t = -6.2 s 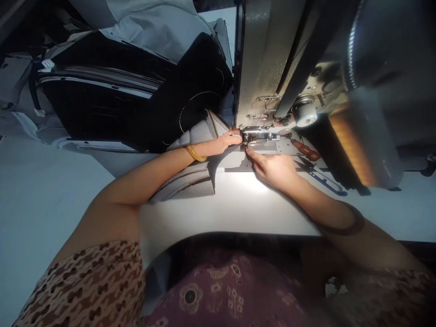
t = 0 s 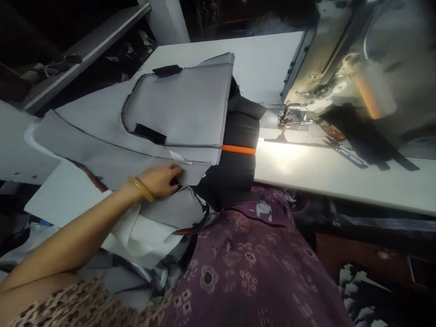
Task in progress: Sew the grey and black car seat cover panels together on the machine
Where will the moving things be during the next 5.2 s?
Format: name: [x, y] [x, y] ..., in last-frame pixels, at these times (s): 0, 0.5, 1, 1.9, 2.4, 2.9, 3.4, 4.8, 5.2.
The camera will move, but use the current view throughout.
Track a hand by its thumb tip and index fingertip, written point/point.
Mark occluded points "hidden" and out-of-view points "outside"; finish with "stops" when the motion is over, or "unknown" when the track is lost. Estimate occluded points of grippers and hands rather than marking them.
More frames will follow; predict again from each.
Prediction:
large grey and black cover panel: [160, 136] [155, 138] [137, 138] [172, 126] [179, 125] [181, 126] [180, 123] [178, 125] [181, 128]
light grey strip with black zipper: hidden hidden [215, 180] [231, 187] [237, 186] [233, 187] [239, 179] [244, 182] [246, 179]
left hand: [176, 182]/[175, 179] [247, 136]/[248, 136] [212, 80]/[218, 73] [253, 118]/[251, 121] [263, 120]/[256, 121] [265, 125]/[260, 129] [266, 124]/[263, 121] [262, 122]/[262, 128] [267, 124]/[264, 126]

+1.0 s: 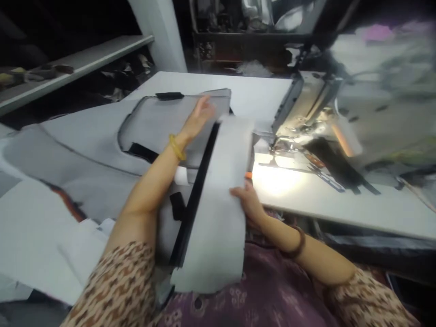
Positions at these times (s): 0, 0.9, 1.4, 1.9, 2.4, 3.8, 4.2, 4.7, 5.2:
large grey and black cover panel: [136, 159] [173, 148] [181, 148] [183, 149] [182, 146] [180, 147] [182, 151] [189, 154] [190, 152]
light grey strip with black zipper: [215, 204] [229, 212] [235, 211] [232, 211] [237, 203] [242, 206] [244, 203] [251, 205] [250, 202]
left hand: [217, 113]/[221, 106] [249, 144]/[246, 146] [258, 147]/[251, 148] [260, 152]/[254, 155] [260, 150]/[257, 147] [257, 149]/[256, 153] [261, 151]/[258, 152] [265, 152]/[263, 156] [263, 151]/[264, 155]
right hand: [225, 189]/[223, 187] [257, 179]/[253, 181] [261, 173]/[257, 176] [261, 181]/[258, 182] [263, 178]/[259, 180] [261, 176]/[257, 177] [262, 178]/[258, 177] [273, 180]/[267, 177] [273, 179]/[269, 178]

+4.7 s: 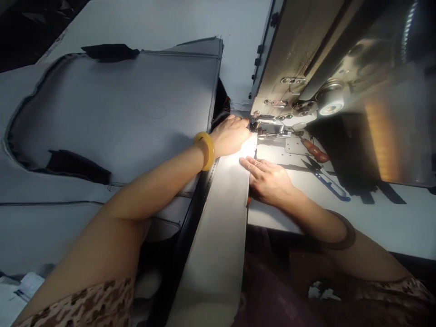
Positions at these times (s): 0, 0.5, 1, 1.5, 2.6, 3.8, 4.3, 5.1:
large grey and black cover panel: [106, 154] [106, 152] [106, 152] [107, 149] [110, 150] [113, 137] [115, 138] [120, 146]
light grey strip with black zipper: [217, 213] [215, 211] [213, 210] [214, 212] [217, 208] [223, 194] [221, 198] [224, 194]
left hand: [242, 136]/[242, 140] [239, 135]/[242, 140] [241, 135]/[242, 140] [236, 154]/[245, 150] [240, 155]/[247, 152] [244, 147]/[249, 144] [248, 157]/[250, 146] [239, 177]/[244, 163]
right hand: [249, 180]/[243, 173] [249, 179]/[245, 174] [247, 178]/[243, 175] [246, 177]/[242, 170] [247, 174]/[245, 173] [254, 170]/[250, 176] [250, 183]/[246, 186] [250, 201]/[247, 200]

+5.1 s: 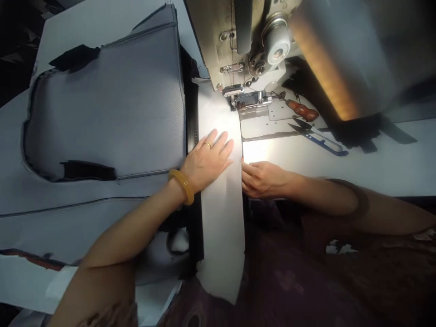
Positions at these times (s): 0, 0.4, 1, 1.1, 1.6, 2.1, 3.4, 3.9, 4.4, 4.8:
large grey and black cover panel: [102, 154] [107, 149] [100, 149] [99, 149] [97, 136] [99, 126] [105, 122] [103, 122] [103, 127] [98, 125]
light grey strip with black zipper: [218, 177] [217, 175] [216, 169] [215, 167] [217, 155] [217, 148] [215, 135] [216, 134] [216, 131] [213, 128]
left hand: [229, 157]/[232, 142] [231, 163]/[234, 150] [234, 167]/[234, 144] [234, 166]/[233, 144] [233, 146]/[232, 130] [227, 134]/[234, 132] [225, 130]/[234, 124] [225, 131]/[233, 124] [229, 141]/[235, 129] [229, 140]/[235, 130]
right hand: [243, 177]/[242, 177] [243, 185]/[245, 187] [245, 186]/[243, 186] [244, 186]/[242, 185] [244, 162]/[238, 163] [245, 151]/[241, 155] [248, 151]/[236, 154] [247, 150]/[236, 152] [248, 160]/[239, 162] [250, 159]/[239, 163]

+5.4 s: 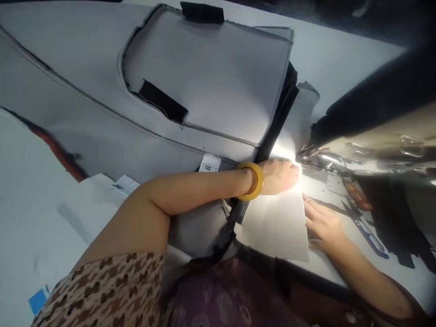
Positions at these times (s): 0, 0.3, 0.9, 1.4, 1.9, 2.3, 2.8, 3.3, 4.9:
large grey and black cover panel: [174, 114] [174, 103] [174, 102] [176, 103] [176, 104] [177, 106] [177, 106] [169, 111] [171, 110]
light grey strip with black zipper: [279, 163] [276, 165] [281, 164] [289, 167] [290, 169] [290, 170] [289, 158] [286, 150] [289, 153]
right hand: [297, 231]/[287, 212] [295, 226]/[288, 222] [293, 218]/[283, 212] [297, 232]/[291, 236] [297, 245]/[292, 249] [296, 243]/[291, 247] [304, 239]/[297, 243] [307, 226]/[293, 222] [358, 172]/[355, 172]

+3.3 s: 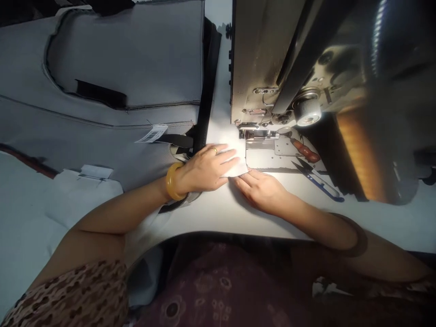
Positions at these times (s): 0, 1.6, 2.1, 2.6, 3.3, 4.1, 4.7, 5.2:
light grey strip with black zipper: [219, 114] [220, 116] [217, 115] [216, 113] [211, 109] [211, 109] [218, 114] [220, 127]
short black strap: hidden hidden hidden hidden [236, 160] [234, 161] [233, 167] [229, 171]
left hand: [227, 173]/[239, 161] [235, 166]/[236, 161] [233, 164]/[237, 160] [234, 164]/[244, 167] [240, 164]/[238, 160] [236, 152]/[234, 155] [235, 154]/[231, 157] [235, 156]/[232, 159]
right hand: [240, 184]/[236, 183] [319, 120]/[322, 121] unknown

